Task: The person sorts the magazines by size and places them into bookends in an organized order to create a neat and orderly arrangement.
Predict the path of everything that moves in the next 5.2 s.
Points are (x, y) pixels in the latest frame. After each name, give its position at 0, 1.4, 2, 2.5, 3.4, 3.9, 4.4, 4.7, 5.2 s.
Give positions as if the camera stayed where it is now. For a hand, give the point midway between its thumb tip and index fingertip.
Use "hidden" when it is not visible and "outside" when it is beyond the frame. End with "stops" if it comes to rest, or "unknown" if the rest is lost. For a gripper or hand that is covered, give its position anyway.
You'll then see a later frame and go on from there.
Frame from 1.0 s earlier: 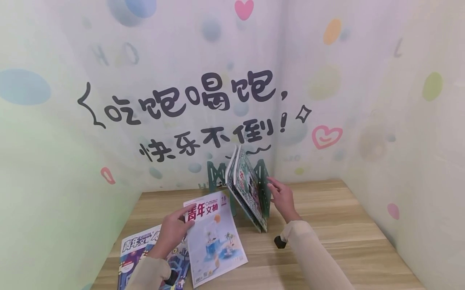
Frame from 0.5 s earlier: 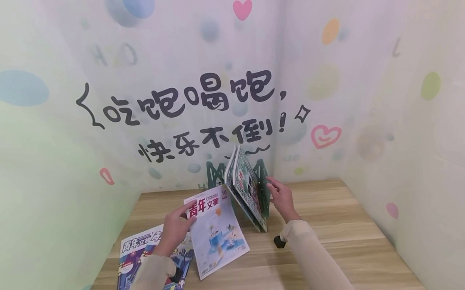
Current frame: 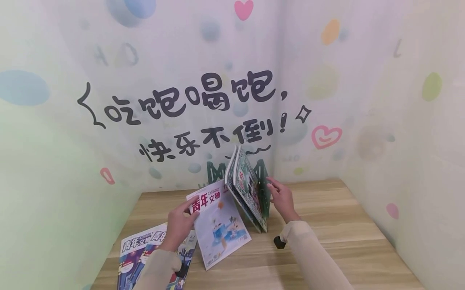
white magazine with red title: (218, 223) (219, 206) (220, 206) (221, 201) (221, 195) (223, 193) (224, 192) stops
left hand: (198, 203) (201, 193) (203, 192) (205, 190) (205, 190) (208, 190) (211, 189) (212, 189) (215, 187)

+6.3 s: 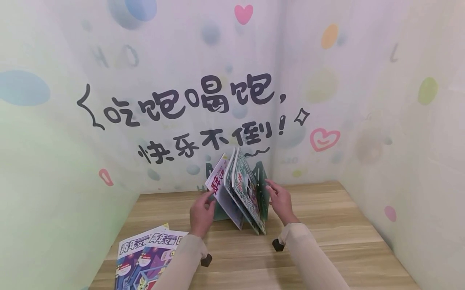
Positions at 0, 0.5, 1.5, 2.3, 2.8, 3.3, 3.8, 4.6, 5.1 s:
left hand: (214, 196) (210, 201) (198, 211) (189, 219) (183, 226) (177, 229) (171, 237) (169, 237) (166, 237)

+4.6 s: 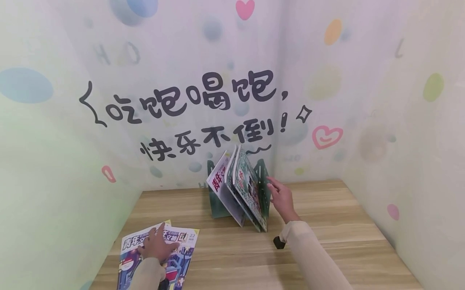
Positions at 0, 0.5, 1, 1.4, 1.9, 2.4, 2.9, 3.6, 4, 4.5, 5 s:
purple illustrated magazine: (170, 261) (170, 261) (170, 261) (168, 260) (166, 262) (169, 264) (173, 264) (180, 262) (186, 259) (194, 256) (197, 254)
left hand: (171, 233) (168, 233) (166, 234) (166, 237) (162, 236) (165, 239) (170, 236) (183, 229) (187, 226) (191, 222) (193, 220)

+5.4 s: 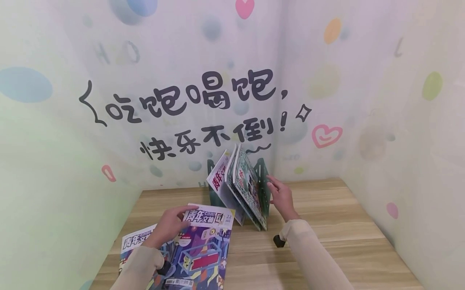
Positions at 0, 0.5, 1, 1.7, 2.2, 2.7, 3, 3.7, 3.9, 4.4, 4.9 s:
purple illustrated magazine: (201, 247) (208, 241) (213, 230) (215, 219) (217, 211) (218, 203) (218, 201) (219, 194) (219, 193) (220, 192) (218, 186)
left hand: (194, 214) (196, 210) (195, 205) (194, 201) (194, 198) (196, 194) (197, 192) (200, 187) (202, 186) (202, 184) (201, 180)

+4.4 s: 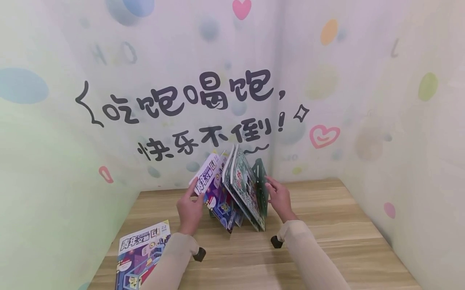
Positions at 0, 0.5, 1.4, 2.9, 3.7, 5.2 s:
left hand: (200, 185) (198, 181) (207, 180) (212, 188) (206, 194) (177, 219)

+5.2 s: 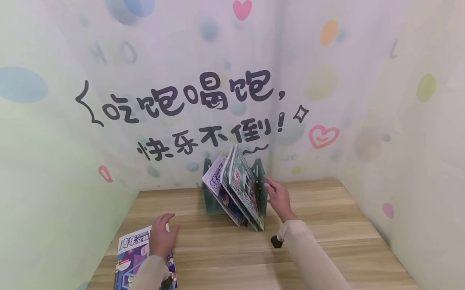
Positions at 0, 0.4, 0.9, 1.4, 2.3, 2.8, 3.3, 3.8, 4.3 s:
left hand: (176, 219) (166, 226) (158, 237) (155, 241) (149, 245) (148, 244) (142, 244) (135, 245) (134, 245)

